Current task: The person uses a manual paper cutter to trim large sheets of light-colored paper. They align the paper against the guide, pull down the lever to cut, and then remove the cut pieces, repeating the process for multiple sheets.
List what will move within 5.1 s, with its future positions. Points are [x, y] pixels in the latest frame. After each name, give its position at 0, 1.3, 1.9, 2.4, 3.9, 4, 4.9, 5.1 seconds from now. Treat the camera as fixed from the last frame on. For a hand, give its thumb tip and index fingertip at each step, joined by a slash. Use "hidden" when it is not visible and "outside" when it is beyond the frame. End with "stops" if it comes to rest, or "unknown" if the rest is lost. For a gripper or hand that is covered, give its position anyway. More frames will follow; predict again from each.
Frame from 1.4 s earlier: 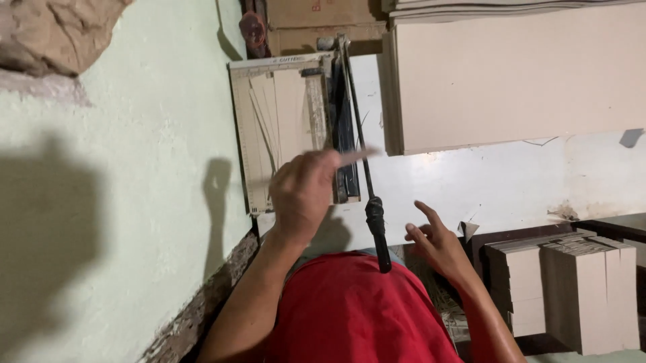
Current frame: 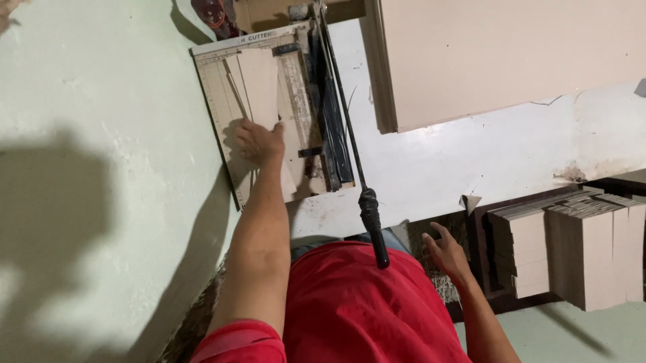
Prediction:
large beige paper sheet: [520, 55] [520, 55] [520, 55] [520, 55] outside outside [533, 114] [518, 121]
pile of beige paper strips: [258, 109] [246, 119] stops
left hand: [280, 126]/[244, 120] [295, 235]/[270, 210] [286, 248]/[283, 239] [355, 179]/[353, 165] [451, 116]/[441, 122] [466, 117]/[455, 123] [265, 304]/[266, 294] [271, 315]/[272, 307]
right hand: [423, 233]/[432, 224] [339, 187]/[340, 174] [411, 254]/[416, 245] [438, 199]/[446, 183] [437, 180]/[440, 157] [477, 148]/[465, 142] [443, 176]/[446, 189] [431, 189]/[429, 199]

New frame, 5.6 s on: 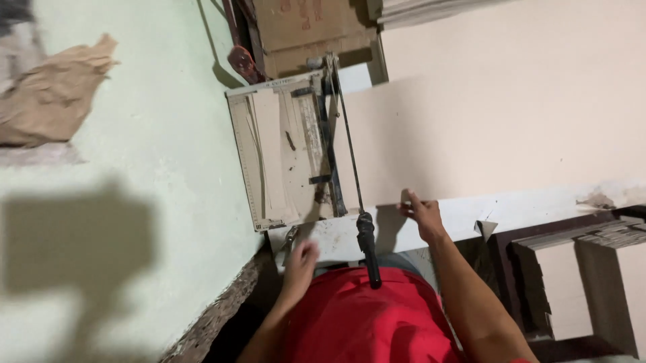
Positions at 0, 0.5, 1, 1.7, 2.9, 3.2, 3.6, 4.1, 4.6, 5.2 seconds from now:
large beige paper sheet: [495, 133] [468, 110] [460, 104] [463, 104] [468, 107] [458, 107] [459, 106] [468, 104] [481, 107] [475, 105]
narrow beige paper strip: hidden hidden hidden hidden hidden hidden hidden [336, 131] [270, 141] [272, 144]
left hand: [315, 247]/[315, 243] [344, 172]/[332, 134] [337, 176]/[331, 138] [336, 152]/[339, 156] [347, 179]/[333, 138] [348, 190]/[332, 142] [339, 183]/[332, 141] [353, 169]/[338, 145] [298, 203]/[299, 194] [346, 174]/[336, 139]
right hand: [407, 192]/[406, 194] [405, 179]/[402, 181] [353, 239]/[368, 200] [372, 220]/[374, 198] [406, 176]/[402, 184] [397, 177]/[395, 191] [348, 239]/[365, 206] [357, 235]/[372, 204] [438, 166]/[440, 178] [414, 176]/[414, 184]

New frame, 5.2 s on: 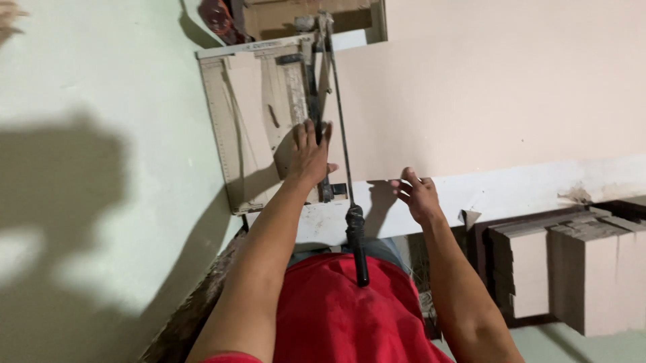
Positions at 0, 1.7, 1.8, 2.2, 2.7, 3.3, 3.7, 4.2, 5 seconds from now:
paper cutter lever with black handle: [355, 224] [358, 225] [356, 224] [356, 224] [356, 224] [356, 224] [349, 210] [356, 223] [356, 223]
large beige paper sheet: [490, 103] [499, 108] [499, 108] [501, 107] [496, 110] [483, 100] [476, 95] [496, 95] [491, 107]
narrow beige paper strip: hidden [332, 120] [332, 119] [250, 127] [248, 121] [248, 121] [248, 121] [248, 121] hidden
narrow beige paper strip: hidden hidden hidden hidden hidden hidden [327, 110] [330, 113] [252, 121]
left hand: [337, 164]/[327, 124] [338, 156]/[342, 150] [339, 155]/[348, 155] [277, 179]/[279, 169] [327, 167]/[321, 135] [353, 167]/[319, 119] [326, 170]/[323, 121] [343, 178]/[338, 174] [307, 159]/[306, 134]
right hand: [408, 168]/[407, 176] [368, 234]/[370, 203] [386, 214]/[377, 200] [438, 165]/[426, 177] [403, 173]/[398, 178] [354, 206]/[364, 187] [345, 226]/[354, 200] [378, 207]/[371, 193] [403, 173]/[396, 183]

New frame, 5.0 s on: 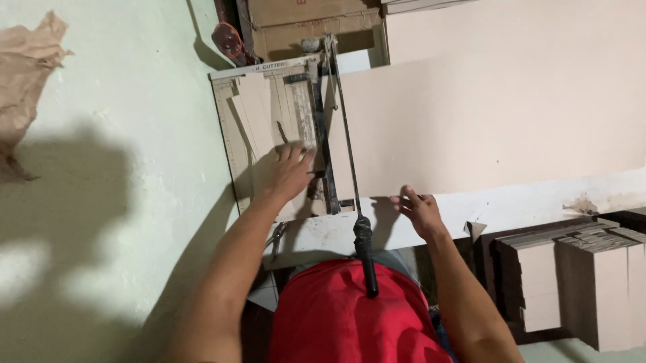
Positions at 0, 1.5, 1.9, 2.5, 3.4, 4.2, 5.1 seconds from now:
large beige paper sheet: [490, 123] [492, 114] [492, 114] [479, 118] [472, 118] [489, 124] [486, 129]
narrow beige paper strip: hidden [337, 134] [301, 141] [263, 141] [263, 141] [263, 141] hidden
narrow beige paper strip: hidden hidden hidden hidden [337, 135] [338, 134] [265, 137]
left hand: [315, 174]/[313, 151] [346, 161]/[335, 138] [327, 197]/[324, 209] [333, 176]/[329, 148] [336, 186]/[331, 139] [340, 191]/[347, 168] [306, 190]/[310, 179]
right hand: [407, 186]/[401, 196] [358, 251]/[374, 209] [417, 190]/[420, 194] [406, 184]/[403, 195] [356, 252]/[361, 215] [352, 256]/[374, 213] [420, 191]/[415, 200]

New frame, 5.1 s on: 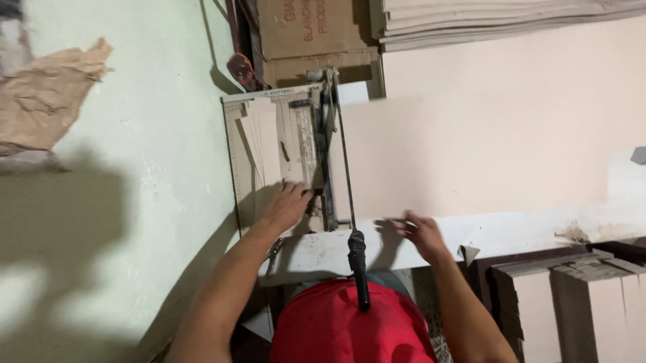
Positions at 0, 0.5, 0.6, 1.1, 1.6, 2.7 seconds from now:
large beige paper sheet: [472, 154] [461, 143] [462, 145] [462, 140] [471, 143] [447, 143]
narrow beige paper strip: hidden hidden hidden [334, 149] [334, 159] [266, 159]
left hand: [303, 204]/[308, 195] [338, 207]/[328, 160] [346, 213]/[330, 160] [332, 202]/[330, 159] [339, 208]/[339, 208] [333, 198]/[329, 159]
right hand: [412, 211]/[407, 219] [384, 215]/[383, 224] [367, 224]/[370, 219] [352, 258]/[357, 227] [386, 225]/[385, 220] [387, 207]/[384, 221]

